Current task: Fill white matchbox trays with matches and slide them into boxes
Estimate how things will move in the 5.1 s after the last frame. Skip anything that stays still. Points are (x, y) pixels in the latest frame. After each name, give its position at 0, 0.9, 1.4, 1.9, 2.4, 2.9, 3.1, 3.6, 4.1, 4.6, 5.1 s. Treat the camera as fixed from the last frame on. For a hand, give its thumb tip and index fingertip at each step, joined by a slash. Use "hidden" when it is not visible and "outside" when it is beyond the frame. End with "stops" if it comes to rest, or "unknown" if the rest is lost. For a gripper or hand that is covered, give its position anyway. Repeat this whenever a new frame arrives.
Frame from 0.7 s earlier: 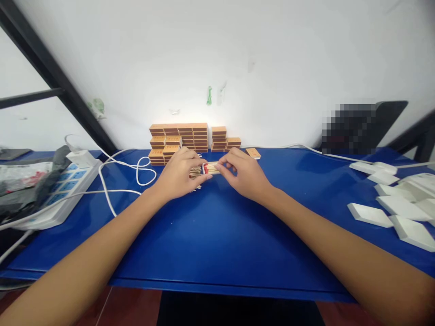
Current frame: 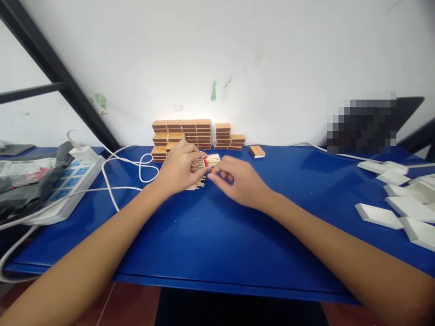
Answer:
white matchbox tray with matches: (211, 161) (206, 156) (212, 164) (216, 166) (216, 169) (217, 171) (218, 173) (217, 171) (218, 173) (215, 165) (211, 161)
orange matchbox sleeve: (257, 151) (257, 151) (257, 151) (257, 151) (257, 151) (257, 151) (257, 151) (257, 151) (257, 151) (255, 150) (231, 156)
red-tipped matchstick: hidden (188, 205) (214, 162) hidden hidden hidden hidden hidden hidden hidden hidden
left hand: (210, 168)/(208, 158) (205, 163)/(201, 154) (211, 171)/(209, 161) (215, 174)/(213, 164) (217, 177)/(215, 166) (219, 180)/(216, 169) (220, 180)/(217, 170) (218, 179)/(216, 168) (219, 180)/(218, 169) (213, 172)/(211, 161) (211, 168)/(207, 157)
right hand: (212, 177)/(213, 180) (192, 201)/(190, 202) (219, 163)/(219, 167) (222, 164)/(221, 166) (221, 166)/(221, 168) (219, 168)/(222, 171) (218, 168)/(222, 168) (222, 167)/(224, 169) (220, 167)/(222, 169) (252, 149)/(262, 148) (240, 164)/(236, 155)

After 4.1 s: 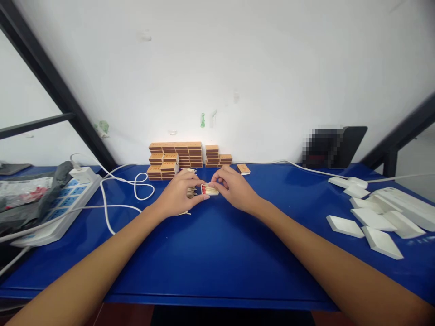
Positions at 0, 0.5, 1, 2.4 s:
white matchbox tray with matches: (209, 190) (206, 183) (203, 179) (198, 184)
orange matchbox sleeve: (243, 168) (243, 167) (221, 174) (207, 182)
left hand: (210, 196)/(209, 186) (205, 189)/(203, 179) (203, 185)/(200, 175) (207, 195)/(202, 177)
right hand: (211, 184)/(213, 186) (240, 167)/(249, 165) (229, 181)/(226, 173) (215, 187)/(205, 176)

